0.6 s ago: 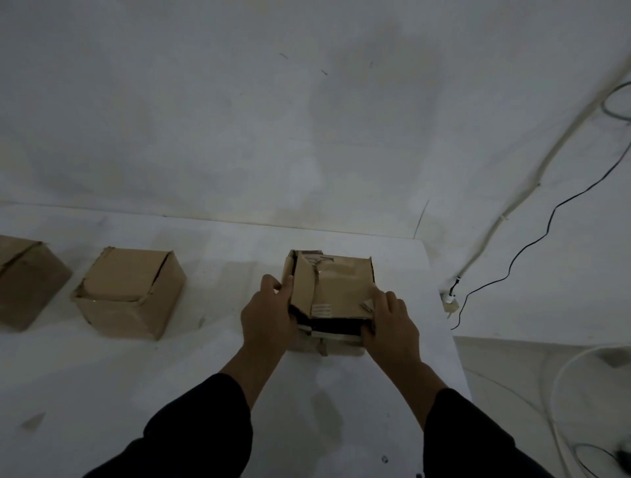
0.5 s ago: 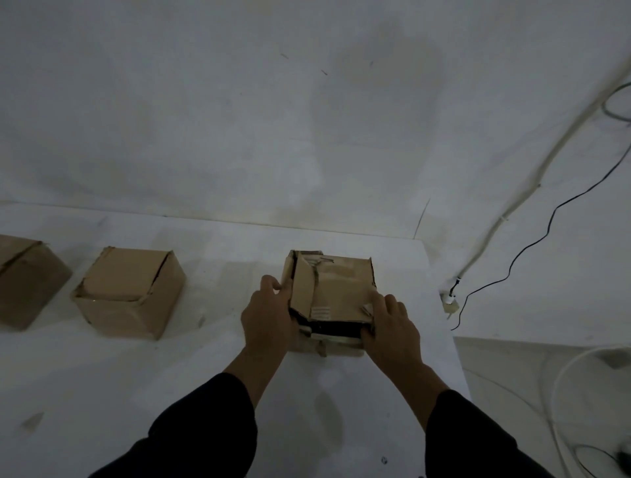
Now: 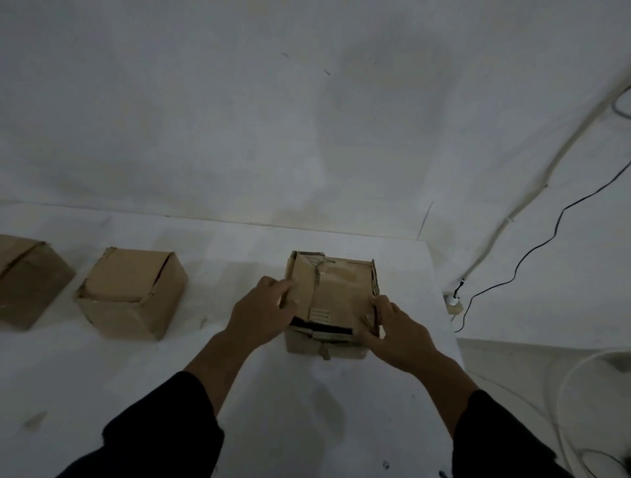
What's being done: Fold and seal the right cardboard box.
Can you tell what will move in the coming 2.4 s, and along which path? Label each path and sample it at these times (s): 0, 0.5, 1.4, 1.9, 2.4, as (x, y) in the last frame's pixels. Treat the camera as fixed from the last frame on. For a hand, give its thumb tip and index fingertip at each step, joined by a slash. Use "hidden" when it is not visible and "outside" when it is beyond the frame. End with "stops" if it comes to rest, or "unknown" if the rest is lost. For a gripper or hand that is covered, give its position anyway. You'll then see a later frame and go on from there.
worn brown cardboard box: (331, 302) (332, 302) (331, 303) (293, 305) (258, 302)
left hand: (294, 297)/(293, 277) (286, 299)/(293, 293) (289, 311)/(284, 290) (248, 319)/(239, 300) (214, 310)/(209, 292)
right hand: (355, 326)/(370, 301) (363, 306)/(376, 280) (365, 318)/(373, 295) (323, 320)/(335, 296) (289, 312)/(305, 292)

